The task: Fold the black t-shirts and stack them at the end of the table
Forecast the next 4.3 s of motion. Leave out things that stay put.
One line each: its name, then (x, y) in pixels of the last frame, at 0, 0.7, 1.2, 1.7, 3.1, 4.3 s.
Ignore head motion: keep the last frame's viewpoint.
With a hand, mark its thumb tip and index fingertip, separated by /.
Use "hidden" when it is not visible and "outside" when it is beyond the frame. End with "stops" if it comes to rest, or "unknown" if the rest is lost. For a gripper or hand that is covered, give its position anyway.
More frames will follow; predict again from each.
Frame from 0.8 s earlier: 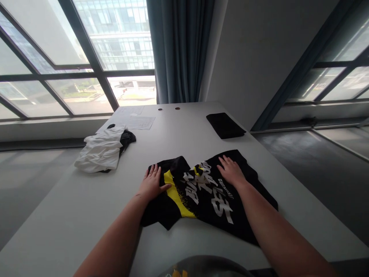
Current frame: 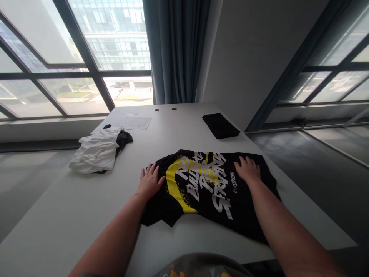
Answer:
black t-shirt with white and yellow print: (209, 187) (199, 196) (198, 198) (196, 201) stops
left hand: (163, 176)/(160, 168) (167, 176)/(168, 164) (167, 175)/(168, 165) (170, 181)/(168, 176) (165, 178)/(164, 173) (166, 175)/(166, 169)
right hand: (236, 161)/(241, 158) (204, 174)/(204, 175) (206, 169)/(204, 164) (208, 169)/(210, 166) (206, 173)/(205, 169) (205, 171)/(203, 167)

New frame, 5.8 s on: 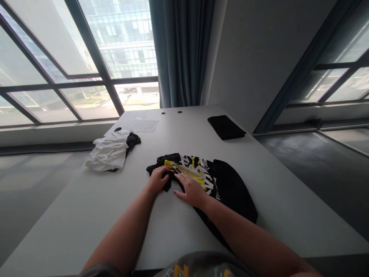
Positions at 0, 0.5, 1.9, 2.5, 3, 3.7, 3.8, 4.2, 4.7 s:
black t-shirt with white and yellow print: (210, 182) (208, 181) (206, 172) (200, 172) (202, 170) (201, 170) stops
left hand: (168, 176)/(171, 174) (166, 174)/(167, 168) (164, 171)/(165, 170) (166, 184)/(168, 168) (165, 173)/(166, 169) (170, 179)/(168, 160) (168, 176)/(168, 161) (157, 164)/(153, 158) (146, 163)/(144, 161)
right hand: (176, 190)/(174, 174) (175, 178)/(175, 182) (190, 170)/(189, 162) (198, 165)/(200, 153) (205, 161)/(207, 151) (201, 163)/(198, 159) (201, 163)/(199, 157) (200, 166)/(199, 156) (219, 159)/(220, 151)

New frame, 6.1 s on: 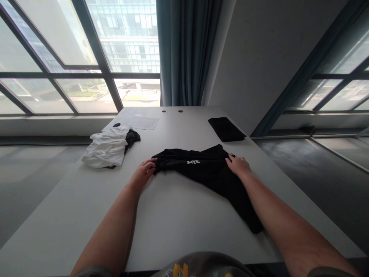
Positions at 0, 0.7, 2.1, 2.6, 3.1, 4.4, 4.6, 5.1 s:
black t-shirt with white and yellow print: (203, 169) (203, 173) (202, 173) (206, 180) (207, 179) (196, 169) stops
right hand: (227, 158)/(229, 155) (231, 163)/(228, 164) (217, 150)/(221, 146) (213, 162)/(212, 155) (204, 156)/(206, 151) unknown

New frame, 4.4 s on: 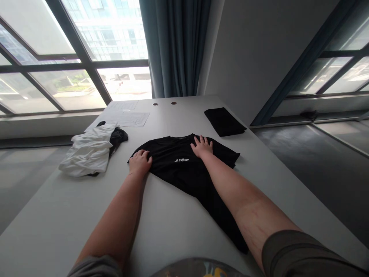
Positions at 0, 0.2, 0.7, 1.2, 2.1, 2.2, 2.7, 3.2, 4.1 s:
left hand: (152, 156)/(150, 152) (140, 160)/(138, 155) (148, 160)/(149, 155) (154, 158)/(148, 154) (154, 145)/(147, 141) (155, 145)/(148, 141) (152, 145)/(150, 142) (187, 197)/(189, 191) (179, 183)/(182, 185)

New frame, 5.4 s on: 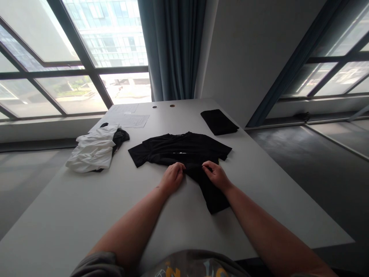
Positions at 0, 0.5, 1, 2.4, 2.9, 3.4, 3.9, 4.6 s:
black t-shirt with white and yellow print: (188, 160) (188, 162) (188, 157) (186, 164) (186, 178) stops
left hand: (181, 171)/(183, 172) (183, 175)/(184, 176) (194, 177)/(195, 169) (184, 175)/(181, 179) (168, 182)/(166, 181) (153, 168)/(150, 161) (144, 161)/(141, 155) (137, 161)/(132, 158)
right hand: (203, 167)/(202, 168) (202, 177)/(202, 176) (201, 172)/(199, 173) (207, 164)/(207, 167) (205, 168)/(206, 172) (213, 163)/(212, 164) (218, 155)/(219, 151) (224, 155)/(227, 151)

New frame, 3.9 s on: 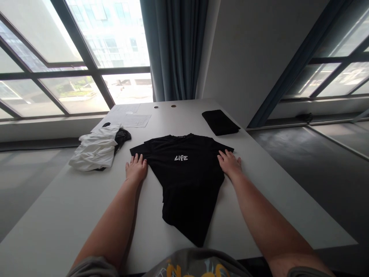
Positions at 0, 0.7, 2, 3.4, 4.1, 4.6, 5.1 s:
black t-shirt with white and yellow print: (186, 178) (187, 179) (185, 175) (186, 176) (187, 174) (185, 169) (185, 169)
left hand: (145, 160)/(142, 155) (138, 161)/(134, 157) (140, 157)/(134, 152) (171, 202)/(169, 201) (178, 203)/(182, 190) (170, 186)/(171, 180) (178, 191)/(178, 191)
right hand: (219, 155)/(220, 151) (225, 156)/(228, 151) (175, 143)/(177, 138) (205, 181)/(199, 176) (202, 193)/(200, 195) (182, 194)/(183, 189) (187, 186)/(187, 186)

